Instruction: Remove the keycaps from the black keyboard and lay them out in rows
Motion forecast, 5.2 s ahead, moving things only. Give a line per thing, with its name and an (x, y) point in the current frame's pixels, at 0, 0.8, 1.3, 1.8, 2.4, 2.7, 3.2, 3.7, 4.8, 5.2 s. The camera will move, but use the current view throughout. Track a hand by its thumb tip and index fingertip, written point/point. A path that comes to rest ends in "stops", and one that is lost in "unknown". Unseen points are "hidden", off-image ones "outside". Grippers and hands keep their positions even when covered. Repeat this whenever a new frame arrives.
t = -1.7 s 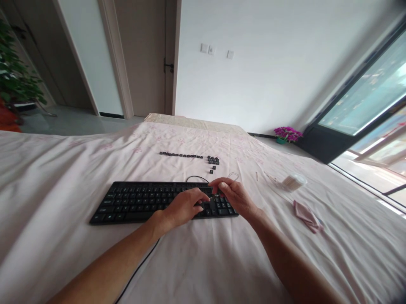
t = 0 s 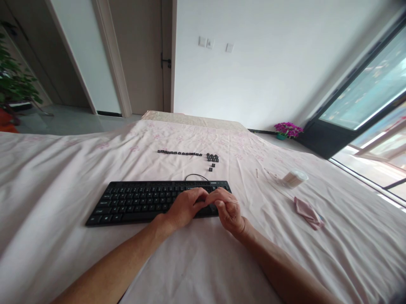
black binder clip with wire handles: hidden hidden hidden hidden (221, 190) (216, 202) hidden hidden hidden hidden
left hand: (209, 202)/(209, 203) (200, 197)/(204, 182) (200, 196)/(206, 186) (201, 197)/(206, 190) (203, 208)/(211, 200) (210, 212)/(213, 205) (217, 208)/(208, 207) (217, 204)/(214, 206) (206, 197)/(212, 190) (207, 197)/(212, 192)
right hand: (218, 200)/(207, 205) (217, 176)/(215, 175) (217, 168)/(217, 168) (218, 167)/(218, 168) (226, 182)/(217, 186) (219, 196)/(215, 203) (213, 206)/(211, 217) (225, 197)/(214, 206) (225, 169)/(223, 169) (222, 169)/(221, 169)

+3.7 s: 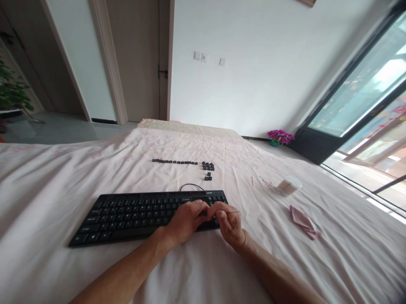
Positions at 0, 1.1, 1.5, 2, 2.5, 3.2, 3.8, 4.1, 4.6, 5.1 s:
black binder clip with wire handles: hidden hidden hidden (223, 174) (217, 191) (212, 195) hidden hidden hidden hidden
left hand: (212, 216)/(209, 219) (201, 208)/(207, 201) (202, 209)/(207, 203) (201, 208)/(207, 203) (203, 200)/(212, 194) (208, 201)/(210, 199) (212, 193)/(210, 199) (211, 193)/(211, 197) (208, 186)/(205, 179) (206, 188)/(208, 181)
right hand: (220, 209)/(209, 219) (220, 178)/(219, 178) (217, 178)/(216, 177) (223, 170)/(219, 175) (221, 182)/(215, 186) (214, 187)/(211, 197) (214, 191)/(213, 201) (219, 189)/(212, 196) (208, 187)/(206, 186) (224, 168)/(223, 168)

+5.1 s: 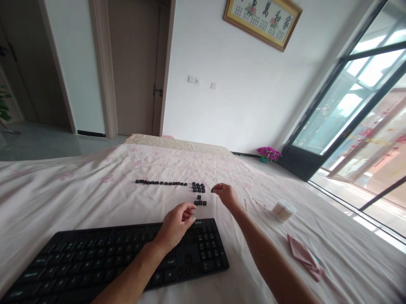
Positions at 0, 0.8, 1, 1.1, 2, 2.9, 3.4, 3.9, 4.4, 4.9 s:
black keycap: hidden hidden hidden hidden hidden hidden hidden (208, 208) (217, 187) (215, 185)
black binder clip with wire handles: hidden hidden (221, 191) (220, 194) (204, 225) (209, 230) (214, 220) hidden hidden hidden
left hand: (193, 218)/(196, 209) (193, 218)/(197, 213) (193, 219)/(198, 214) (194, 219)/(198, 214) (195, 225)/(201, 226) (207, 226)/(205, 233) (199, 226)/(202, 208) (199, 223)/(201, 205) (199, 227)/(206, 218) (199, 227)/(207, 222)
right hand: (215, 191)/(214, 191) (215, 181)/(214, 182) (224, 177)/(214, 184) (222, 182)/(212, 191) (206, 218)/(203, 228) (214, 226)/(208, 233) (216, 211)/(207, 207) (211, 206)/(210, 207) (220, 186)/(219, 186) (217, 183)/(217, 183)

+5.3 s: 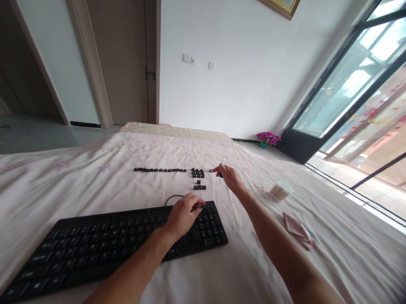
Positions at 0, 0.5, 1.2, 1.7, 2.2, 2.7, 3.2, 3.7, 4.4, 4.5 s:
black keycap: hidden hidden hidden hidden hidden hidden (209, 204) (221, 170) stops
black binder clip with wire handles: (219, 174) (217, 203) (211, 206) (215, 205) (219, 204) (224, 203) hidden hidden hidden (228, 175)
left hand: (200, 209)/(206, 207) (200, 209)/(207, 206) (203, 213)/(207, 213) (213, 208)/(209, 212) (212, 208)/(210, 212) (205, 205)/(208, 197) (204, 205)/(206, 192) (202, 204)/(207, 193) stops
right hand: (221, 164)/(214, 172) (218, 192)/(213, 201) (213, 199)/(210, 210) (217, 204)/(213, 213) (217, 209)/(213, 216) (225, 199)/(217, 200) (212, 202)/(210, 202) (222, 170)/(222, 171) (223, 167)/(223, 170) (227, 164)/(224, 170)

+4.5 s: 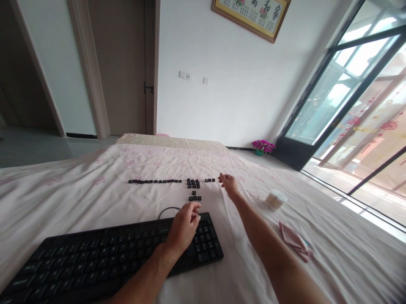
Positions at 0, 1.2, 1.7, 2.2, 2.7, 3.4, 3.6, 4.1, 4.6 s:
black binder clip with wire handles: (222, 184) (210, 218) (206, 223) (208, 221) (208, 219) (212, 216) (214, 217) (218, 213) hidden
left hand: (196, 216)/(202, 207) (200, 221)/(206, 219) (202, 220)/(204, 225) (202, 220)/(204, 225) (200, 221)/(206, 223) (213, 218)/(208, 221) (213, 217)/(210, 220) (204, 212)/(205, 203) (202, 211)/(204, 202)
right hand: (221, 173)/(219, 180) (208, 210)/(206, 216) (206, 216)/(203, 223) (205, 215)/(202, 223) (208, 210)/(207, 220) (214, 210)/(211, 222) (217, 209)/(213, 220) (217, 205)/(210, 202) (209, 211)/(206, 211)

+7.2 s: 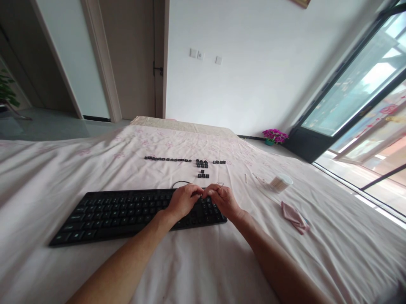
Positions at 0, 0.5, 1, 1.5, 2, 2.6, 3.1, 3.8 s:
black binder clip with wire handles: (207, 196) (209, 197) (211, 198) hidden hidden hidden (225, 167) (217, 193)
left hand: (200, 195)/(205, 195) (202, 201)/(200, 203) (205, 198)/(207, 196) (199, 191)/(200, 180) (199, 192)/(205, 188) (199, 194)/(206, 192) (199, 194)/(206, 193) (199, 199)/(207, 197)
right hand: (209, 190)/(205, 197) (205, 192)/(203, 202) (215, 191)/(205, 196) (203, 191)/(201, 189) (221, 169)/(219, 169) (218, 165)/(217, 164) (225, 154)/(218, 162) (216, 185)/(213, 192)

